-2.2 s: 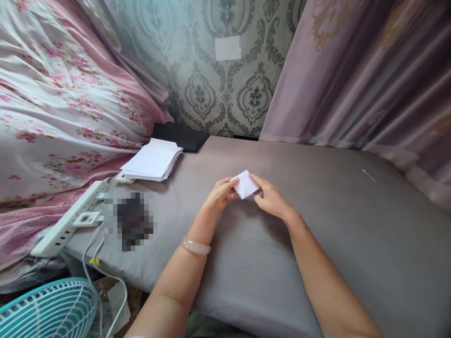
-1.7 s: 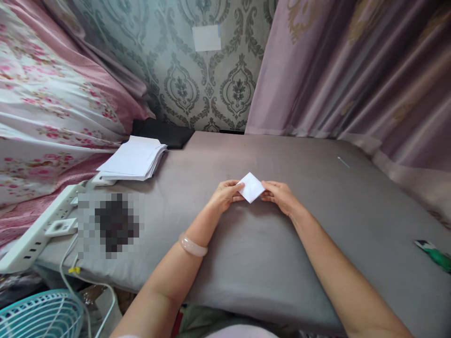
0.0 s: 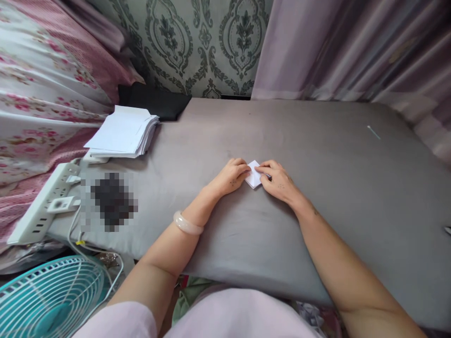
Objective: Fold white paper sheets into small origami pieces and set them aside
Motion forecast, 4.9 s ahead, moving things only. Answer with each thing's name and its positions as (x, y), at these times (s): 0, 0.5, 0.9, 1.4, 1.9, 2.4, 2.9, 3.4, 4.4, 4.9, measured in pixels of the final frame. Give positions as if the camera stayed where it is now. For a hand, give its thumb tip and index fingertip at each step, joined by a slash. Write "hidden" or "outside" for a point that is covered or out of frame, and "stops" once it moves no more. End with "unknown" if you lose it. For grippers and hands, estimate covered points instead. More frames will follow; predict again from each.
left hand: (249, 172)/(252, 173) (247, 178)/(251, 171) (236, 168)/(243, 168) (246, 173)/(253, 176) (253, 179)/(253, 175) (253, 179)/(246, 164) (248, 186)/(247, 176) (240, 179)/(240, 181) (254, 182)/(255, 179) (250, 180)/(248, 177)
right hand: (262, 175)/(252, 170) (253, 182)/(252, 169) (256, 181)/(252, 169) (266, 176)/(254, 170) (269, 169)/(261, 164) (254, 172)/(247, 166) (253, 173)/(246, 167) (253, 173)/(246, 167) (262, 181)/(251, 179) (267, 186)/(256, 177)

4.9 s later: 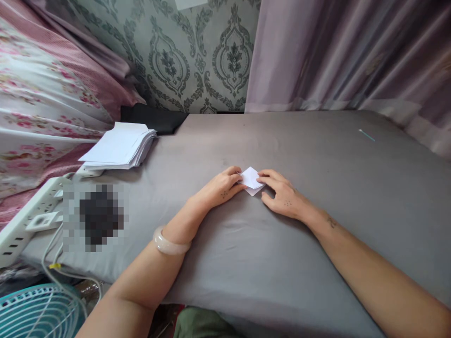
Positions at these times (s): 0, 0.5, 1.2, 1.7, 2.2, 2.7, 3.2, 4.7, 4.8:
left hand: (246, 185)/(244, 183) (238, 180)/(238, 184) (239, 179)/(236, 184) (239, 179)/(235, 185) (239, 179)/(233, 185) (239, 178)/(233, 185) (240, 179)/(252, 177) (241, 180)/(253, 179) (240, 179)/(248, 175)
right hand: (265, 192)/(253, 182) (263, 184)/(257, 187) (262, 179)/(266, 187) (260, 180)/(266, 187) (260, 179)/(266, 187) (260, 178)/(267, 187) (260, 179)/(266, 186) (257, 181)/(247, 180) (252, 186)/(246, 180)

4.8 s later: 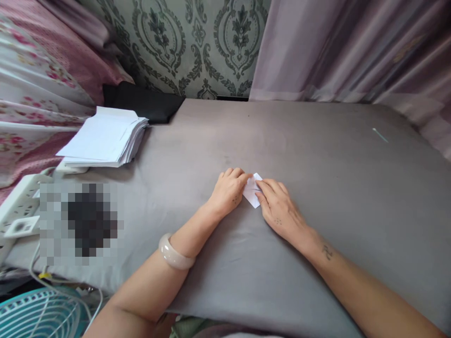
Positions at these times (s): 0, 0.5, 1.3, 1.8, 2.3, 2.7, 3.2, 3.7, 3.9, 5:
small folded white paper: (254, 191) (252, 189) (251, 190) (254, 189) (255, 190) (255, 196) (263, 175) (270, 177) (269, 175) (257, 187)
left hand: (244, 183)/(252, 178) (240, 183)/(237, 188) (236, 185)/(233, 187) (244, 198)/(252, 195) (241, 189)/(250, 188) (253, 192)/(251, 186) (257, 182)/(243, 176) (260, 190)/(252, 184) (259, 187)/(253, 182) (247, 188)/(242, 190)
right hand: (258, 194)/(251, 185) (254, 196)/(251, 183) (258, 198)/(251, 187) (260, 196)/(251, 189) (259, 185)/(257, 177) (259, 190)/(257, 172) (265, 185)/(261, 176) (268, 187)/(264, 182) (270, 186)/(268, 183) (270, 192)/(269, 199)

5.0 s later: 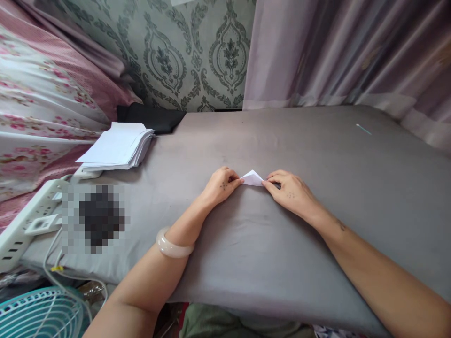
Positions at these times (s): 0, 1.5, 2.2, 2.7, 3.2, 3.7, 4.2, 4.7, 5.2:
left hand: (243, 180)/(239, 183) (242, 179)/(235, 182) (240, 179)/(234, 185) (238, 181)/(254, 178) (239, 182)/(253, 183) (238, 183)/(255, 182) (238, 179)/(246, 178) (238, 181)/(237, 181) (242, 175)/(241, 173)
right hand: (264, 182)/(264, 189) (265, 181)/(273, 191) (263, 182)/(274, 191) (264, 183)/(274, 190) (268, 184)/(273, 183) (265, 182)/(255, 182) (250, 195)/(250, 185) (253, 187)/(252, 191) (259, 176)/(266, 168)

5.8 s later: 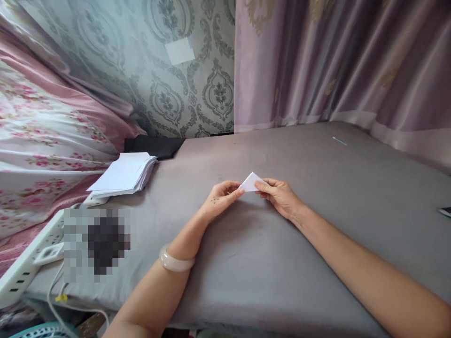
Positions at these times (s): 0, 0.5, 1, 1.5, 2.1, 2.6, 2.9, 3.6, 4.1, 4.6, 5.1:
small folded white paper: (252, 183) (247, 184) (247, 185) (242, 192) (249, 190) (256, 199) (258, 198) (243, 179) (241, 182) (252, 182) (251, 191)
left hand: (245, 190)/(244, 189) (240, 186)/(236, 195) (243, 192)/(241, 193) (240, 184)/(237, 188) (244, 188)/(241, 190) (252, 196)/(248, 200) (252, 197)/(249, 201) (242, 187)/(242, 186) (241, 188)/(242, 188) (248, 190)/(248, 189) (249, 188)/(251, 189)
right hand: (254, 184)/(253, 184) (253, 183)/(253, 185) (253, 183)/(252, 186) (251, 184)/(245, 185) (248, 188)/(250, 193) (255, 178)/(254, 183) (257, 177)/(254, 183) (255, 188)/(246, 177) (252, 189)/(245, 186) (252, 185)/(251, 188) (253, 189)/(249, 195)

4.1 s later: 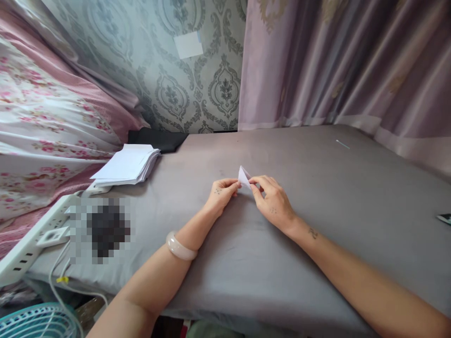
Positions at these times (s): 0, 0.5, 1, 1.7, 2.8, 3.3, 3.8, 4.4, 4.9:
small folded white paper: (244, 178) (255, 178) (253, 187) (252, 189) (248, 191) (251, 181) (253, 184) (250, 189) (248, 195)
left hand: (243, 184)/(243, 184) (250, 186)/(250, 185) (251, 184)/(253, 185) (252, 191)/(248, 193) (247, 182)/(245, 183) (246, 180)/(243, 181) (252, 189)/(246, 195) (249, 186)/(246, 189) (245, 193)/(244, 192)
right hand: (254, 186)/(247, 182) (254, 181)/(253, 185) (256, 185)/(251, 191) (255, 186)/(257, 192) (252, 186)/(253, 173) (255, 177)/(249, 183) (257, 176)/(252, 186) (252, 189)/(254, 196) (253, 192)/(255, 191)

